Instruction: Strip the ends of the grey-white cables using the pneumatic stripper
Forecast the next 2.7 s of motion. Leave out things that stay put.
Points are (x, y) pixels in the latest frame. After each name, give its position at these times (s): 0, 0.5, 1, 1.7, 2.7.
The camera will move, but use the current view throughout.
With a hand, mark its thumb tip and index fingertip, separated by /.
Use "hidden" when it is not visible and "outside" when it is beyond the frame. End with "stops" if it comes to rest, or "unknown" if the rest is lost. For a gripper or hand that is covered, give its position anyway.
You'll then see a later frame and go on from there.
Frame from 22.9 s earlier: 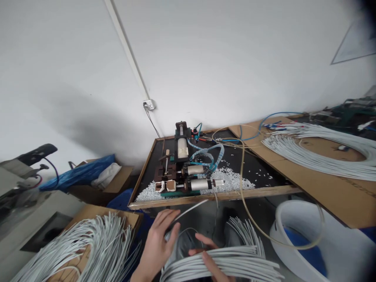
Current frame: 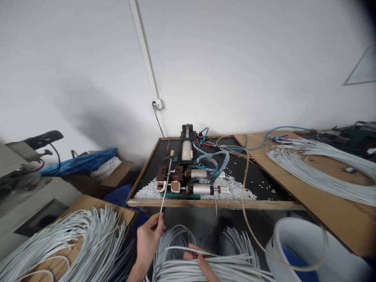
bundle of grey-white cables: hidden hidden hidden (213, 270) (222, 270)
single grey-white cable: (164, 199) (164, 200) (192, 222) (194, 232) hidden
left hand: (164, 215)/(165, 221) (165, 214)/(167, 219) (173, 234)/(175, 239) (174, 227)/(169, 245) (205, 252)/(206, 267)

